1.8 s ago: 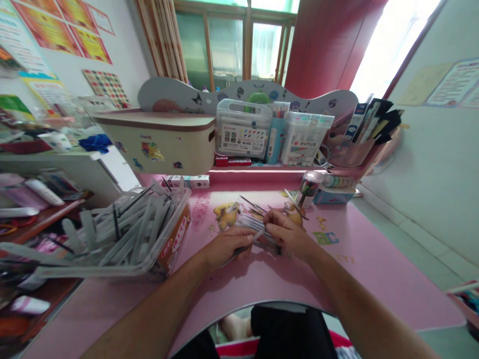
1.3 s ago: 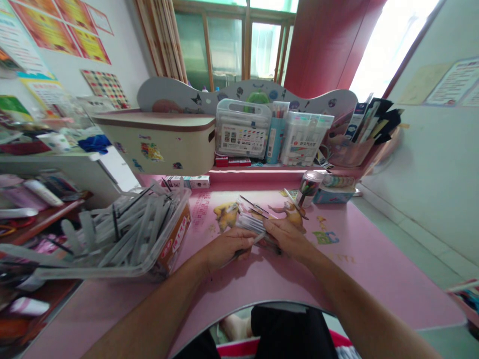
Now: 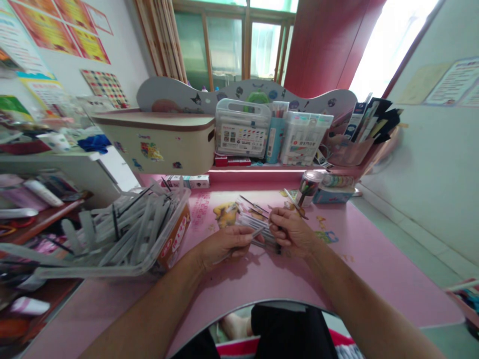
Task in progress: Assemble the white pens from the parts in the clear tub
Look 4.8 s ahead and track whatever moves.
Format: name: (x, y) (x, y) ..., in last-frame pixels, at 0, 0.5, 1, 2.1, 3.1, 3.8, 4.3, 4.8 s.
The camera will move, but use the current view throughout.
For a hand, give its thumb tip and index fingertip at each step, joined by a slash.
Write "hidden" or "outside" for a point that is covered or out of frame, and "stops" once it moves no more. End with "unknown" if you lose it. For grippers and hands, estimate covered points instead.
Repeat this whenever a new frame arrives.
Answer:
translucent white pen: (245, 240) (241, 230) (239, 233) (226, 224) (129, 203) hidden hidden hidden
thin black pen refill: hidden (259, 203) (253, 224) (218, 208) (131, 201) hidden hidden hidden
left hand: (255, 237)/(262, 243) (252, 222)/(249, 215) (243, 224)/(246, 217) (239, 223)/(241, 212) (142, 188)/(138, 187) (133, 162)/(132, 160) (244, 248)/(259, 247) (249, 247)/(253, 248)
right hand: (269, 216)/(276, 219) (275, 207)/(283, 212) (271, 215)/(270, 213) (269, 217)/(265, 213) (265, 225)/(261, 218) (267, 221)/(263, 216) (268, 227)/(268, 229) (268, 225)/(265, 227)

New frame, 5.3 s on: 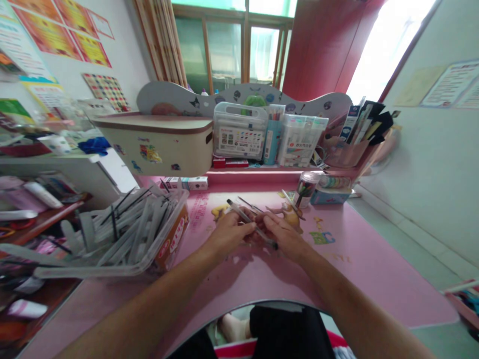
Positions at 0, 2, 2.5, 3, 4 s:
translucent white pen: (252, 224) (248, 256) (242, 252) (241, 254) (238, 247)
left hand: (257, 226)/(254, 223) (260, 250)/(270, 244) (253, 244)/(266, 241) (252, 244)/(264, 239) (248, 240)/(262, 239)

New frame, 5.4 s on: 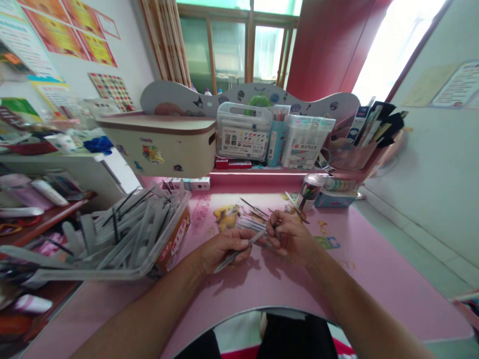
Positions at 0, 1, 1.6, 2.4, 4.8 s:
thin black pen refill: hidden hidden (257, 229) (243, 250) hidden
left hand: (250, 243)/(264, 243) (245, 239)/(247, 228) (246, 231)/(250, 226) (250, 235)/(251, 227) unknown

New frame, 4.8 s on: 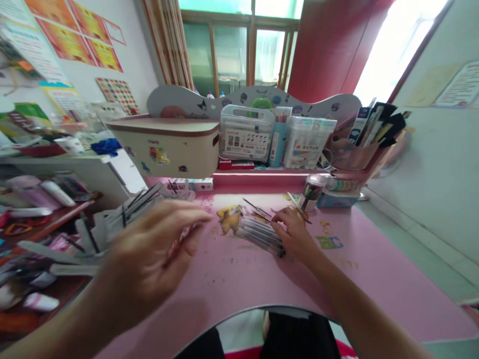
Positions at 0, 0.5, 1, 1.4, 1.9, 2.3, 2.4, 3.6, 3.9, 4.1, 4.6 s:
translucent white pen: hidden hidden (265, 235) (244, 227) (244, 228) (244, 228) (242, 226) (244, 258) stops
right hand: (274, 223)/(271, 226) (270, 247)/(268, 247) (276, 219)/(271, 212) (256, 243)/(249, 243) (253, 239)/(254, 249) (253, 239)/(246, 241) (254, 239)/(247, 240) (265, 228)/(268, 244) (263, 231)/(265, 238) (262, 231)/(272, 246) (262, 233)/(267, 240)

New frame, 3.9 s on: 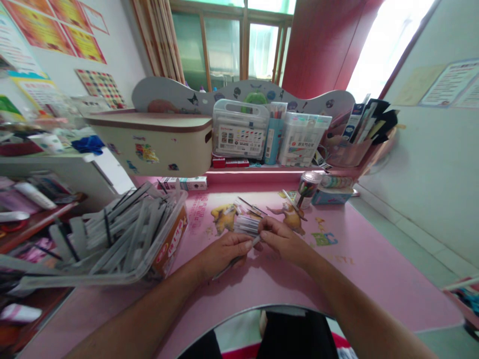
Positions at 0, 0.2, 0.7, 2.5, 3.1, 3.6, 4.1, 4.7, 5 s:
translucent white pen: (238, 258) (238, 258) (238, 258) (235, 245) (231, 241) (242, 254) (234, 242) (115, 150) (120, 171)
thin black pen refill: hidden hidden hidden hidden (250, 227) (240, 251) (232, 239) (109, 144) (119, 167)
left hand: (254, 244)/(261, 251) (255, 245)/(261, 252) (254, 244)/(260, 253) (249, 244)/(248, 235) (233, 220)/(236, 220) (248, 247)/(250, 230) (244, 231)/(245, 225) (123, 162)/(136, 158) unknown
right hand: (259, 230)/(261, 238) (258, 230)/(268, 246) (258, 233)/(263, 239) unknown

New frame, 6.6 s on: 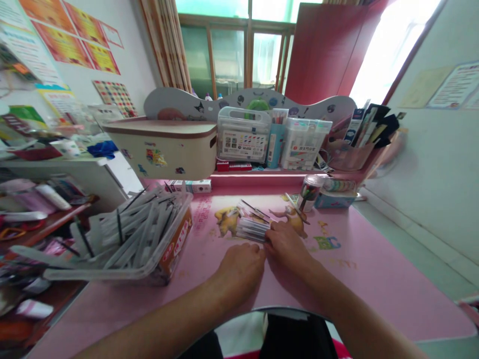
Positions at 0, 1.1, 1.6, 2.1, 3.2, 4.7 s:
translucent white pen: hidden (241, 228) (241, 232) (239, 232) (240, 257) (237, 255)
left hand: (264, 265)/(266, 269) (254, 230)/(255, 236) (252, 233)/(253, 241) unknown
right hand: (269, 241)/(268, 245) (250, 249)/(245, 247) (249, 241)/(249, 253) (256, 232)/(252, 236) (262, 227)/(269, 246) (260, 231)/(263, 240)

